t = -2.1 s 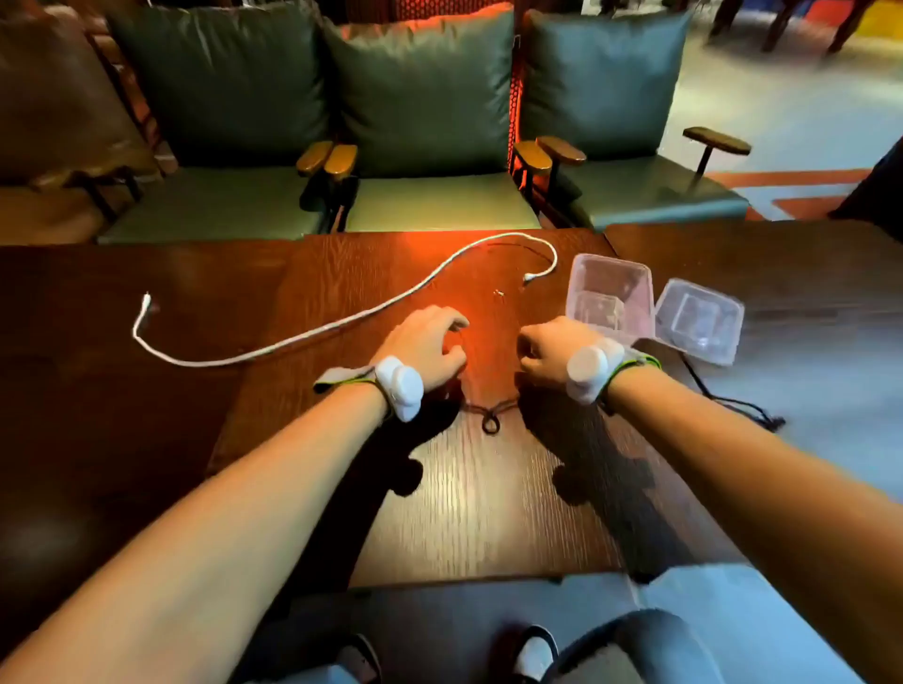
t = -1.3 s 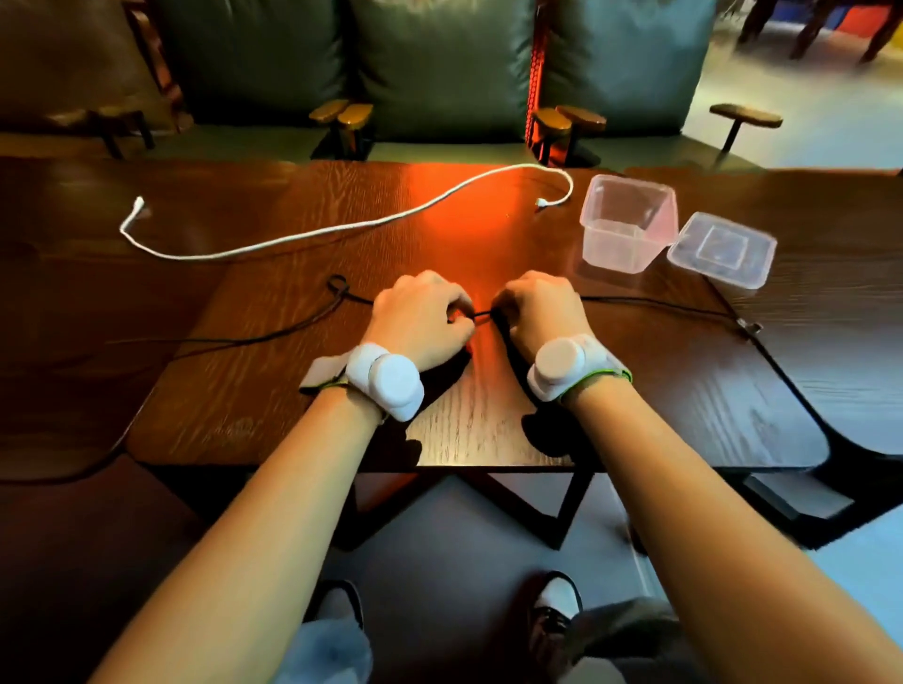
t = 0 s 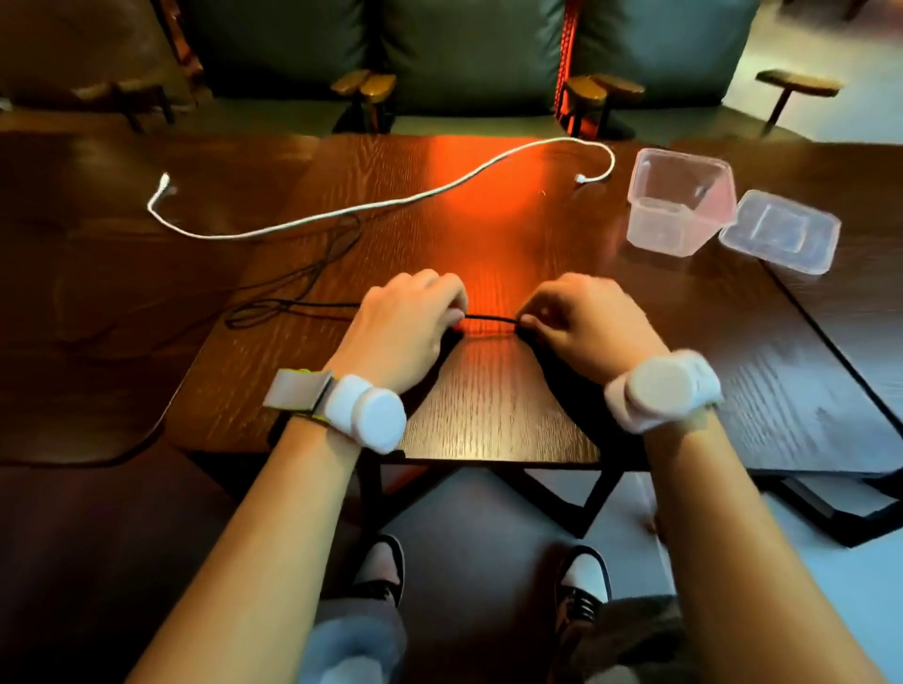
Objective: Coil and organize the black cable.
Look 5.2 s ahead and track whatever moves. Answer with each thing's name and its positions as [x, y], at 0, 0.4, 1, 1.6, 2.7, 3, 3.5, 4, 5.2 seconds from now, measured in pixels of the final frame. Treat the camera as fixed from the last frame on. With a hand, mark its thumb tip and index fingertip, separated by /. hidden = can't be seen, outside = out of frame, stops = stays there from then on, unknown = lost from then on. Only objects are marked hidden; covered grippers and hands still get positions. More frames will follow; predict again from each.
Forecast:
black cable: [488, 319] [501, 309] [514, 286] [549, 304] [481, 337] [480, 331] [505, 306] [486, 312] [502, 294]
left hand: [462, 307]/[461, 305] [489, 297]/[489, 297] [490, 329]/[502, 335] [539, 332]/[514, 344] [494, 294]/[501, 298] [487, 286]/[505, 280] [485, 281]/[512, 273] [492, 284]/[527, 284] [476, 257]/[492, 261]
right hand: [522, 313]/[521, 310] [515, 309]/[542, 336] [521, 250]/[500, 277] [594, 222]/[562, 227] [500, 262]/[538, 327] [495, 277]/[503, 331] [504, 276]/[507, 321] [509, 268]/[561, 315] [521, 258]/[549, 319]

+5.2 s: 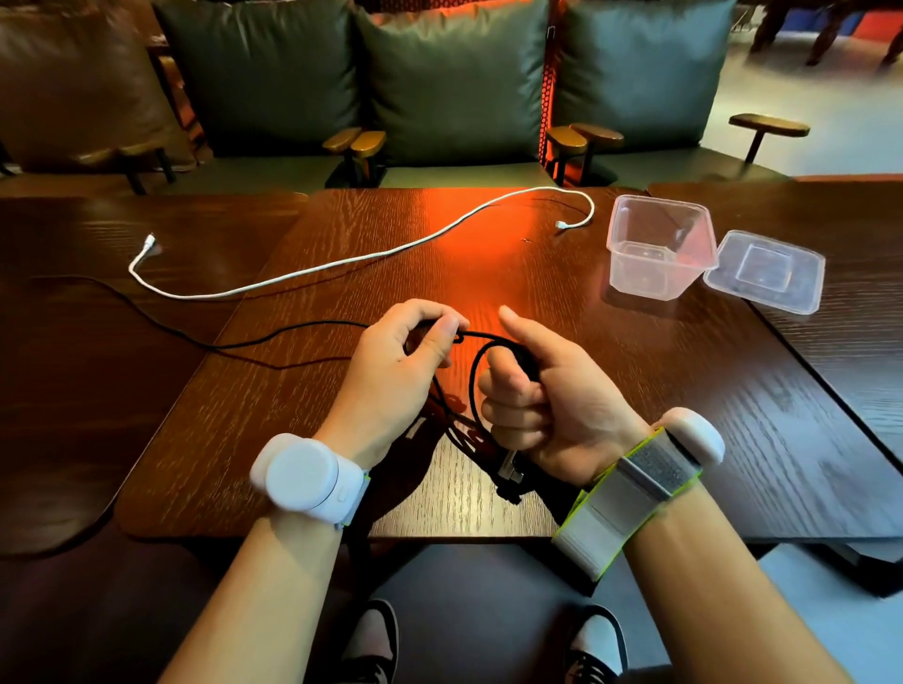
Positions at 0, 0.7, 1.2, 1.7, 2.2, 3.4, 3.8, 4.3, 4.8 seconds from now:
black cable: [478, 353] [461, 372] [472, 347] [490, 364] [542, 298] [511, 326] [508, 330] [524, 327] [513, 347]
left hand: [449, 316]/[466, 320] [453, 314]/[469, 327] [453, 342]/[473, 345] [487, 402]/[484, 400] [500, 412]/[497, 414] [481, 372]/[475, 366] [462, 334]/[472, 335] [479, 326]/[487, 325] [451, 310]/[464, 329]
right hand: [494, 317]/[523, 384] [460, 359]/[489, 402] [507, 298]/[520, 346] [580, 287]/[563, 290] [517, 293]/[484, 289] [479, 337]/[511, 380] [474, 340]/[504, 384] [487, 336]/[511, 378] [479, 366]/[482, 391]

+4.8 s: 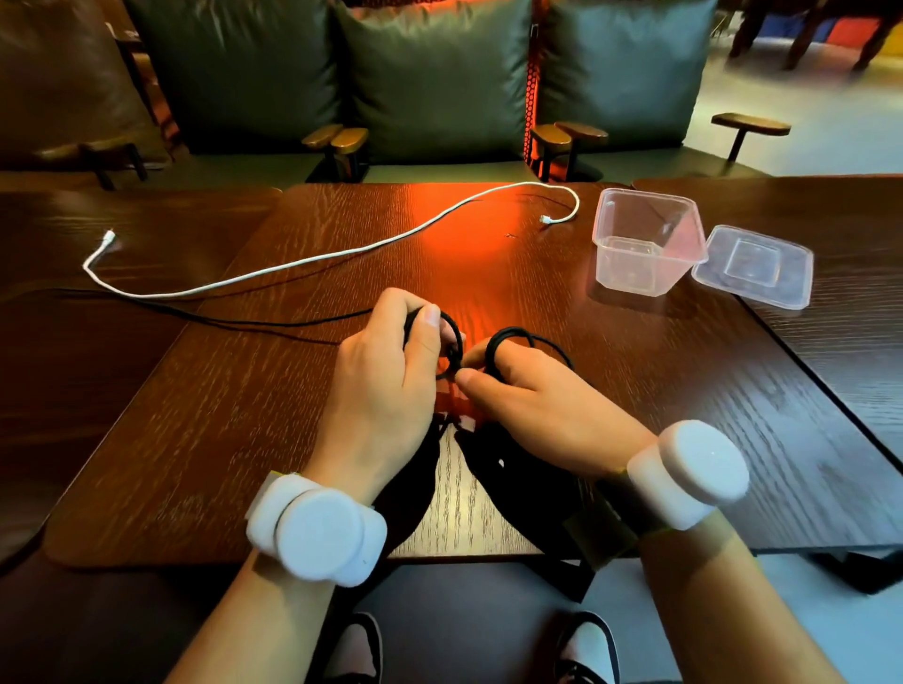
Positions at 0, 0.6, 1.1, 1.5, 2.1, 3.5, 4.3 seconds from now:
black cable: [494, 346] [465, 345] [493, 348] [506, 329] [494, 341] [440, 349] [489, 347]
left hand: [425, 306]/[440, 326] [427, 306]/[438, 304] [439, 344]/[442, 336] [433, 320]/[432, 312] [438, 327]/[433, 318] [413, 293]/[425, 290] [486, 350]/[488, 331]
right hand: [457, 366]/[462, 394] [482, 351]/[464, 379] [448, 367]/[439, 382] [459, 327]/[447, 357] [439, 366]/[435, 366] [424, 364]/[511, 415] [511, 348]/[556, 375]

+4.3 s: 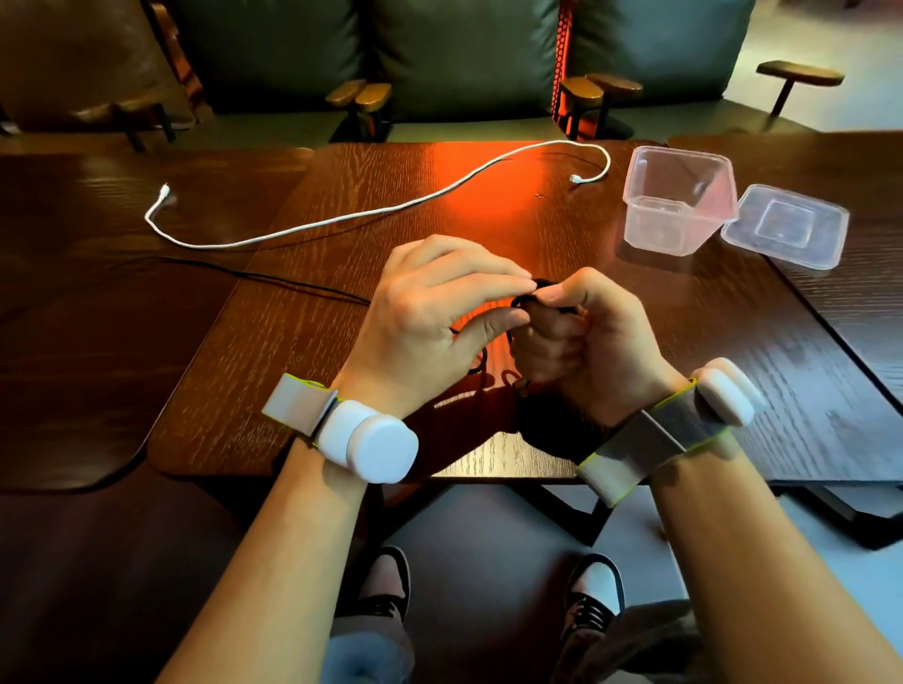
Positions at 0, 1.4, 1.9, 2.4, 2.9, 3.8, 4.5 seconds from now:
black cable: [525, 298] [473, 323] [492, 292] [484, 333] [485, 339] [491, 342] [513, 302]
left hand: [522, 300]/[524, 283] [464, 279]/[472, 307] [507, 308]/[500, 311] [486, 278]/[485, 298] [485, 269]/[497, 260] [504, 279]/[507, 302] [516, 288]/[516, 318]
right hand: [545, 297]/[586, 323] [497, 272]/[549, 343] [530, 257]/[567, 321] [522, 252]/[558, 304] [529, 249]/[563, 298] [518, 281]/[568, 334] [543, 264]/[586, 323]

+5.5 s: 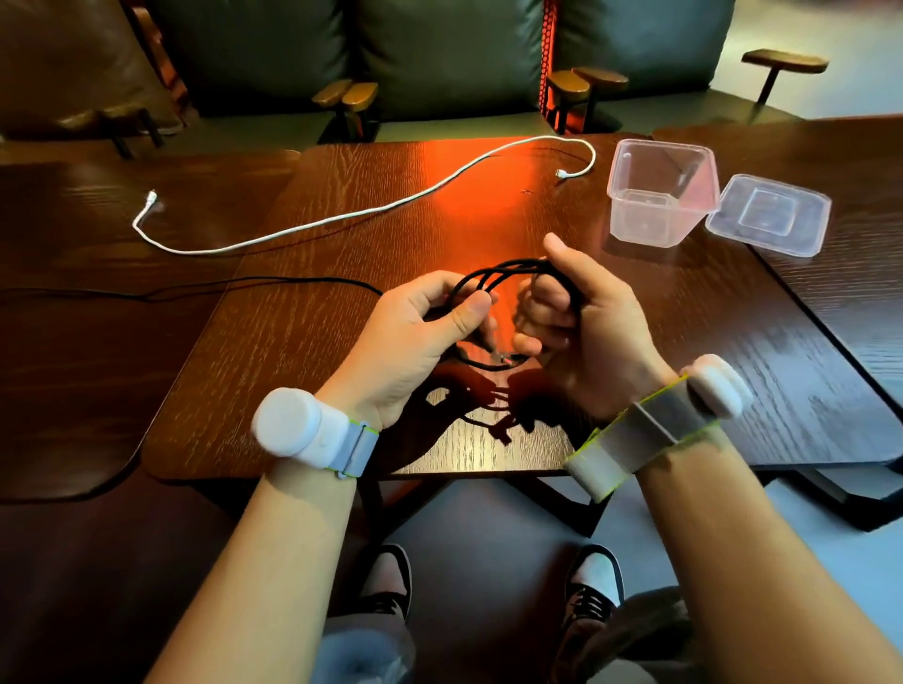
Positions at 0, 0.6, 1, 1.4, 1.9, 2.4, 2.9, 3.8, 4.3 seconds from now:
black cable: [497, 282] [471, 307] [519, 294] [558, 240] [519, 299] [539, 310] [521, 304] [502, 307] [513, 305]
left hand: [492, 293]/[493, 297] [478, 306]/[481, 305] [507, 337]/[486, 348] [524, 348]/[517, 324] [477, 285]/[472, 297] [507, 336]/[511, 309] [504, 344]/[503, 331] [434, 297]/[448, 290] [483, 333]/[474, 306]
right hand: [542, 236]/[569, 301] [523, 256]/[557, 299] [588, 237]/[572, 238] [526, 246]/[514, 226] [514, 290]/[503, 281] [531, 275]/[504, 274] [503, 266]/[494, 283] [504, 335]/[480, 308] [500, 331]/[479, 303]

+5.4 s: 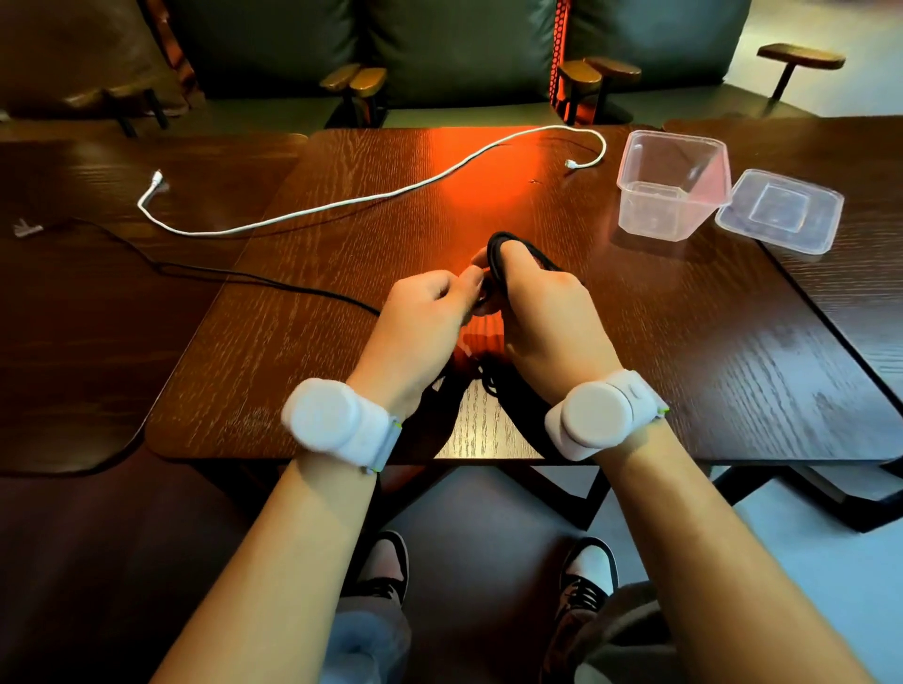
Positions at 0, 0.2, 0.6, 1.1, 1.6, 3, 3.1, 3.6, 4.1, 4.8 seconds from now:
black cable: [497, 262] [513, 258] [504, 289] [483, 278] [485, 290] [499, 301] [502, 302] [495, 278] [518, 277] [498, 274]
left hand: [470, 268]/[470, 319] [482, 268]/[472, 314] [458, 277]/[457, 271] [481, 289]/[504, 253] [455, 297]/[458, 273] [487, 297]/[462, 334] [498, 294]/[469, 334] [423, 252]/[428, 291] [463, 307]/[456, 326] [454, 332]/[463, 345]
right hand: [498, 321]/[491, 270] [503, 330]/[504, 275] [473, 310]/[505, 315] [504, 243]/[514, 296] [466, 262]/[493, 303] [494, 258]/[548, 336] [498, 259]/[555, 338] [564, 220]/[591, 288] [602, 227]/[601, 241] [458, 300]/[487, 320]

